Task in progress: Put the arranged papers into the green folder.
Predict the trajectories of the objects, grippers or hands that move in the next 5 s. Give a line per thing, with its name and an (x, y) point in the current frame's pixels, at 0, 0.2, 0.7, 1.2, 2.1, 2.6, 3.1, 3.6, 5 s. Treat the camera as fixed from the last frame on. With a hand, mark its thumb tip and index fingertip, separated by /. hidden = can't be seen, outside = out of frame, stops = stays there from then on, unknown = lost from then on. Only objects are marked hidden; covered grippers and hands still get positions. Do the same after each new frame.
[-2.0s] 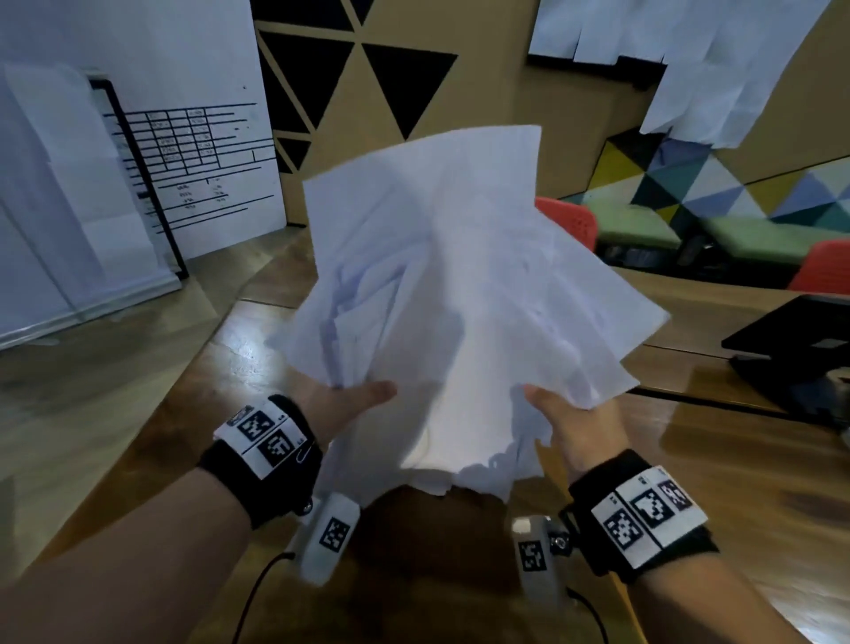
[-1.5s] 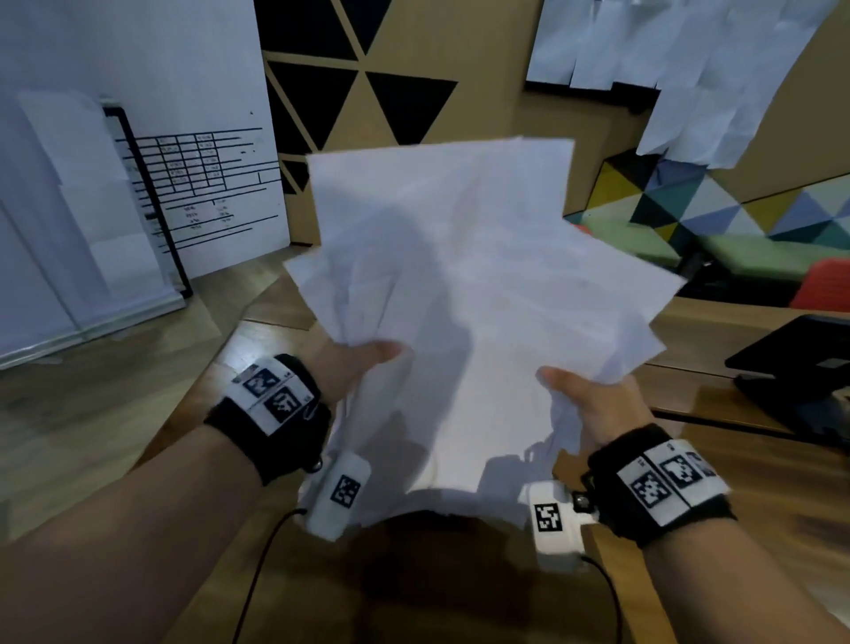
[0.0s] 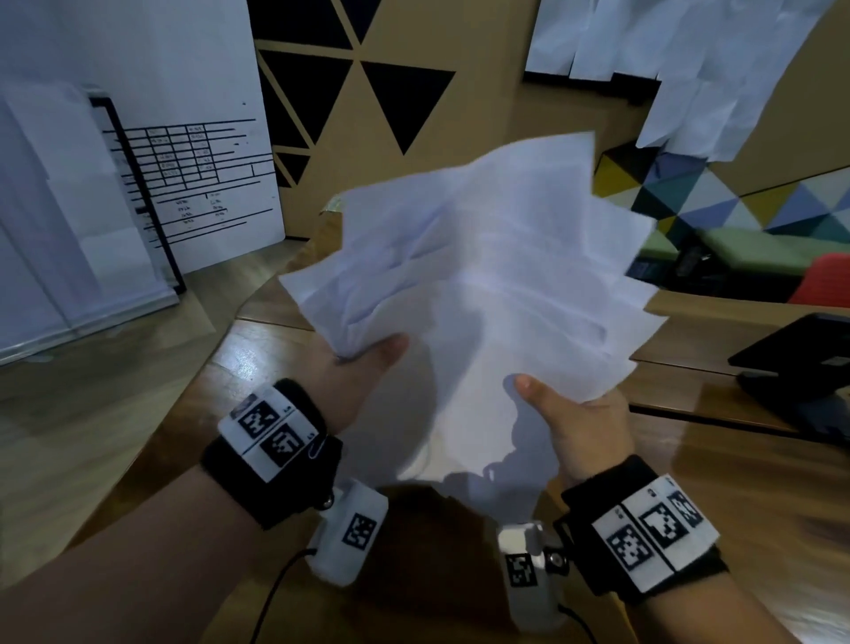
stack of white papers: (465, 332) (452, 364) (465, 373) (463, 391) (462, 418) (461, 426) stops
left hand: (415, 334)/(400, 311) (409, 381)/(391, 332) (430, 371)/(427, 304) (402, 397)/(396, 361) (420, 358)/(388, 274) (406, 358)/(382, 330) (403, 321)/(398, 327) (376, 333)/(358, 339) (378, 334)/(395, 332)
right hand: (512, 382)/(532, 351) (509, 401)/(525, 358) (517, 398)/(534, 361) (567, 364)/(585, 350) (558, 351)/(553, 335) (514, 410)/(532, 368) (551, 355)/(551, 364) (564, 349)/(560, 345) (567, 347)/(572, 356)

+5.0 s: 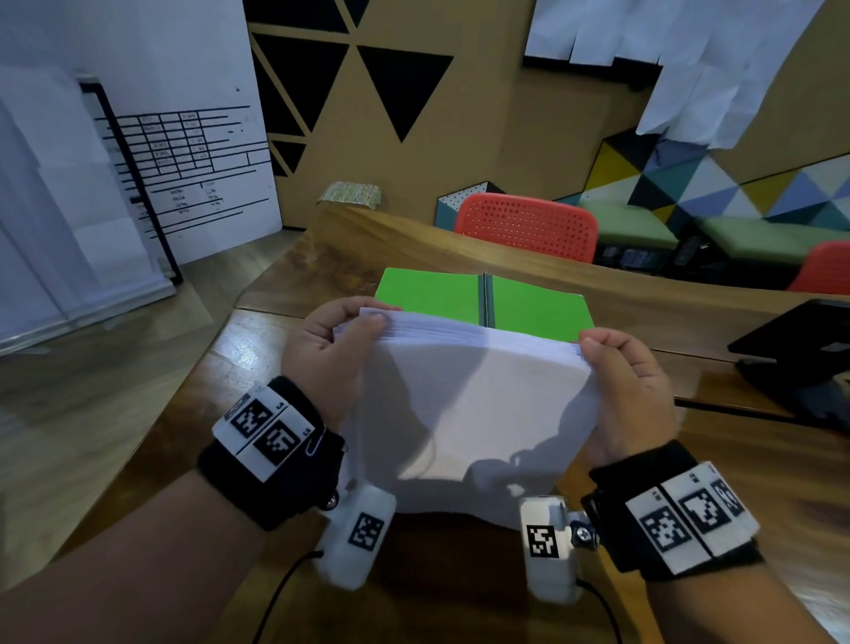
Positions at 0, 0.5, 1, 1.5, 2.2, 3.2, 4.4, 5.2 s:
stack of white papers: (467, 414) (468, 409) (468, 417) (469, 424) (465, 418) (473, 394) (465, 405) (461, 409)
left hand: (381, 319)/(399, 317) (399, 337)/(364, 303) (428, 366)/(403, 364) (398, 312)/(401, 339) (438, 350)/(404, 326) (423, 340)/(407, 341) (377, 375)/(381, 377) (368, 339)/(355, 320)
right hand: (573, 330)/(577, 340) (570, 377)/(564, 346) (523, 397)/(551, 367) (572, 347)/(568, 361) (517, 372)/(530, 355) (528, 362)/(546, 343) (545, 406)/(560, 391) (569, 368)/(580, 372)

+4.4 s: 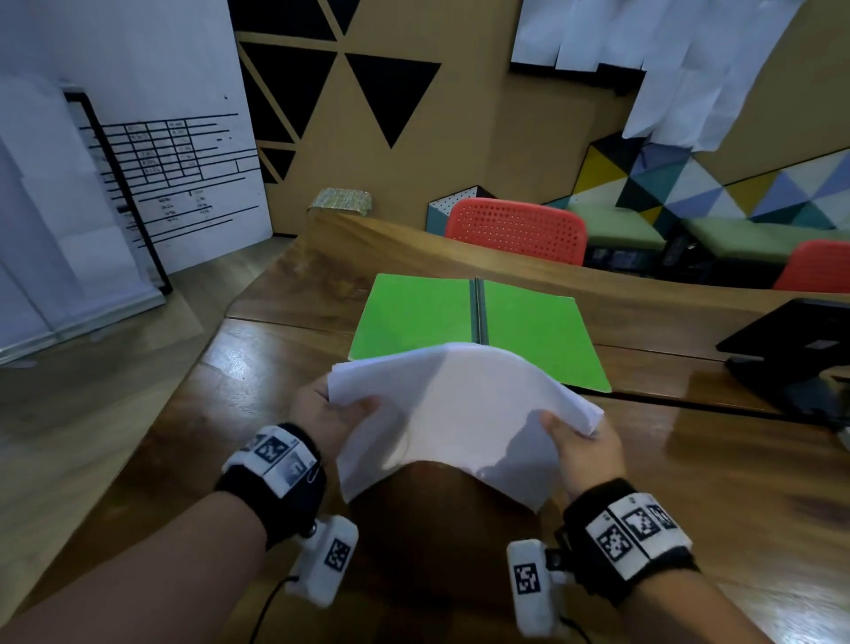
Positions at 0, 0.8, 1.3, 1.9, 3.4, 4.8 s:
stack of white papers: (458, 412) (454, 416) (463, 409) (457, 405) (456, 415) (464, 393)
left hand: (370, 384)/(373, 385) (360, 347)/(346, 328) (371, 318)/(360, 332) (371, 357)/(369, 365) (388, 397)/(371, 391) (425, 353)/(418, 334)
right hand: (538, 410)/(553, 395) (561, 372)/(571, 376) (580, 384)/(578, 364) (553, 381)/(549, 393) (526, 422)/(543, 404) (525, 337)/(540, 330)

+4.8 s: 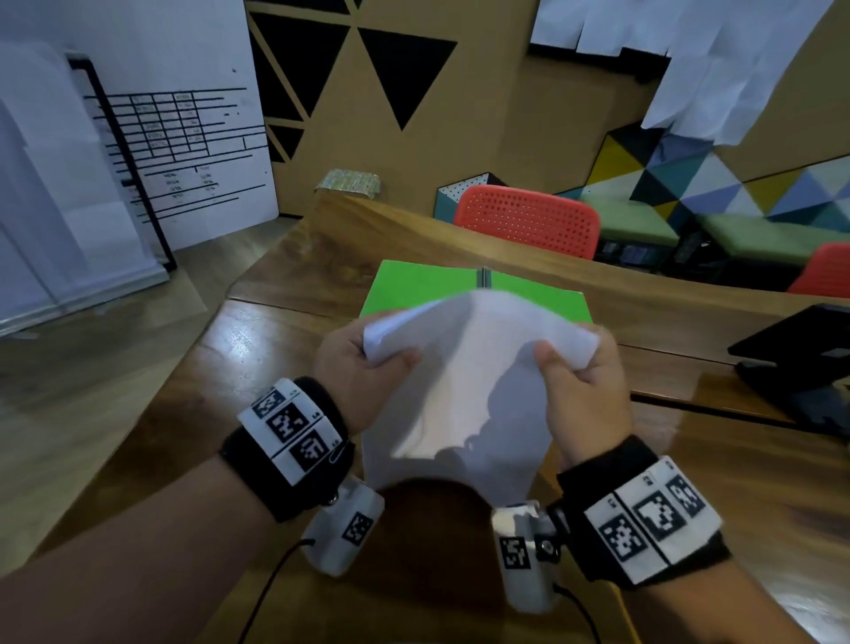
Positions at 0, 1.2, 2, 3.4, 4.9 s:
stack of white papers: (467, 392) (475, 392) (484, 377) (456, 401) (462, 385)
left hand: (428, 348)/(421, 327) (429, 326)/(433, 334) (453, 325)/(421, 360) (369, 364)/(368, 357) (433, 342)/(399, 352)
right hand: (534, 336)/(550, 329) (520, 363)/(536, 352) (542, 334)/(628, 273) (566, 378)/(569, 389) (539, 396)/(551, 391)

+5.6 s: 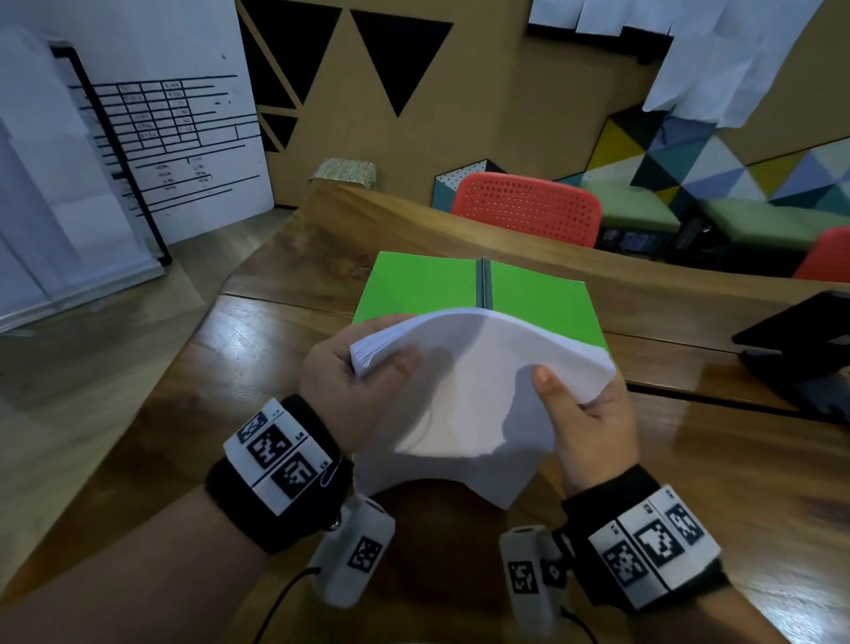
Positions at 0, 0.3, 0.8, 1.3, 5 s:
stack of white papers: (467, 401) (465, 395) (477, 390) (478, 385) (514, 292)
green folder: (485, 295) (485, 295) (485, 295) (485, 295) (428, 271)
left hand: (415, 349)/(416, 331) (411, 345)/(412, 359) (417, 343)/(423, 359) (417, 370)/(413, 384) (378, 291)/(374, 288)
right hand: (535, 363)/(544, 344) (514, 360)/(528, 345) (529, 370)/(543, 355) (525, 379)/(541, 364) (550, 309)/(549, 296)

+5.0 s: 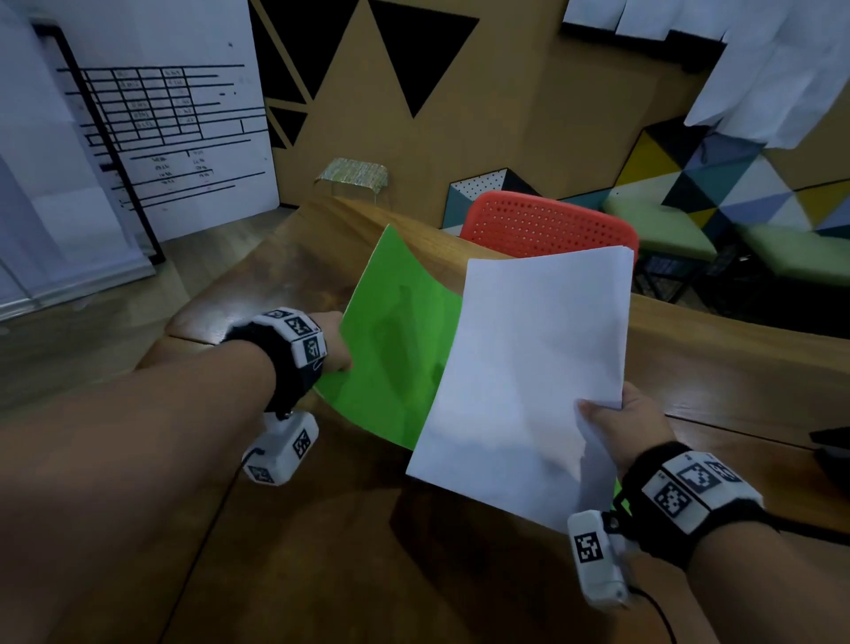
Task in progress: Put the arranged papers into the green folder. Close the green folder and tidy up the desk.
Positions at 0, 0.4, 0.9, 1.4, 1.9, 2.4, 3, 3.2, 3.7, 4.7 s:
stack of white papers: (531, 382) (500, 529) outside outside (433, 643) outside outside outside outside hidden
green folder: (412, 352) (354, 579) outside outside outside outside outside outside outside outside
left hand: (346, 366)/(340, 362) (297, 468)/(324, 401) outside/(317, 572) outside/(315, 537) outside/(320, 544) (296, 598)/(321, 528) outside/(344, 546) outside/(341, 548) (369, 586)/(374, 534) outside/(313, 643)
right hand: (578, 402)/(578, 382) (569, 534)/(566, 511) outside outside outside outside outside outside outside outside

